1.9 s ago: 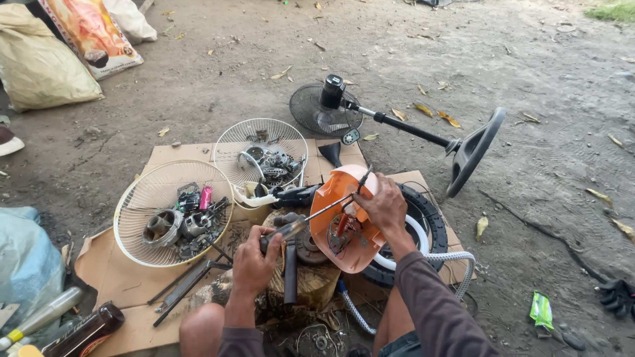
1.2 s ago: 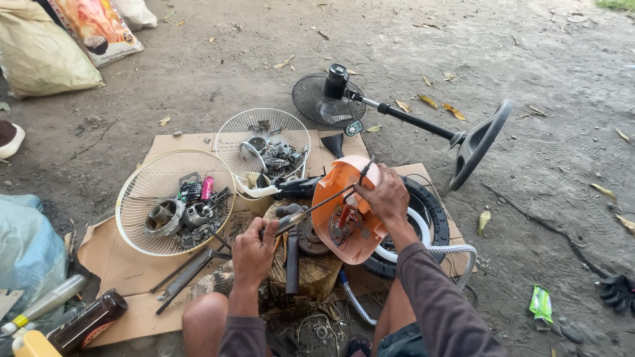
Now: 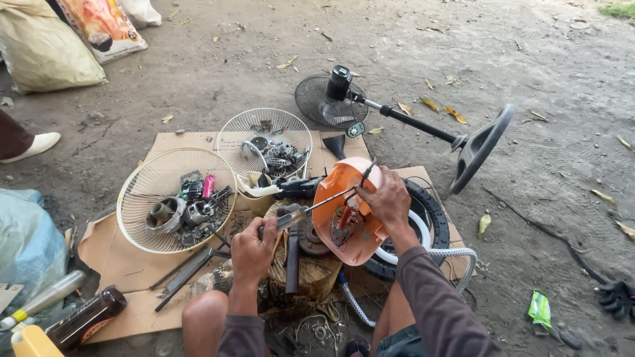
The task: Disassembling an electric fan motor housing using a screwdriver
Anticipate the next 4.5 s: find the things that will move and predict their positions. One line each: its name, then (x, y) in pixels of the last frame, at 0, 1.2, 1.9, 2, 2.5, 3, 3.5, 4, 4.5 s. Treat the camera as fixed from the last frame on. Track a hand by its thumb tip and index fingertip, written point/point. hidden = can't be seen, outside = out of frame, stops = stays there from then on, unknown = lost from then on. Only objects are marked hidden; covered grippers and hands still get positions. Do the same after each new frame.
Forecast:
long screwdriver with black handle: (306, 211) (306, 213) (306, 214) (305, 214) (307, 216) (308, 219) (310, 221) stops
left hand: (276, 221)/(276, 233) (282, 224)/(273, 232) (280, 222)/(278, 235) (283, 223)/(278, 227) (286, 227)/(281, 238) (290, 233)/(282, 237) (295, 235)/(289, 237) (298, 233)/(293, 240) (301, 233)/(296, 234)

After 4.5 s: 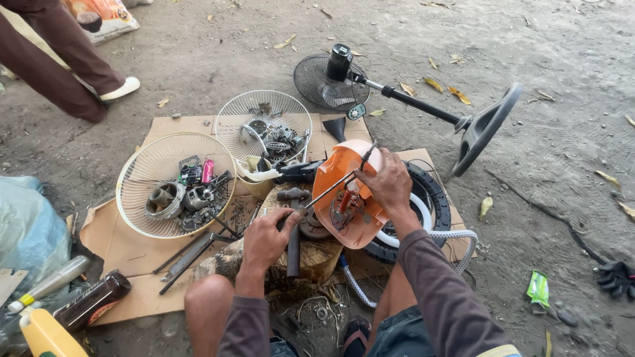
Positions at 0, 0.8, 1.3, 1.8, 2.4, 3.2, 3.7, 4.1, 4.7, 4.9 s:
long screwdriver with black handle: (310, 205) (309, 210) (307, 209) (306, 210) (311, 209) (322, 205) (328, 206) (327, 218) (326, 237) (326, 237)
left hand: (300, 215)/(294, 215) (305, 216)/(300, 212) (303, 215)/(299, 209) (301, 214)/(298, 216) (303, 216)/(299, 210) (307, 219)/(299, 207) (310, 222)/(303, 211) (329, 198)/(327, 186) (339, 183)/(338, 182) (343, 183)/(340, 181)
right hand: (355, 171)/(379, 151) (355, 173)/(379, 153) (355, 172)/(378, 151) (355, 173)/(378, 152) (353, 173)/(378, 151) (350, 173)/(380, 149) (350, 173)/(380, 150) (343, 175)/(373, 153) (346, 178)/(370, 156) (345, 181)/(368, 156)

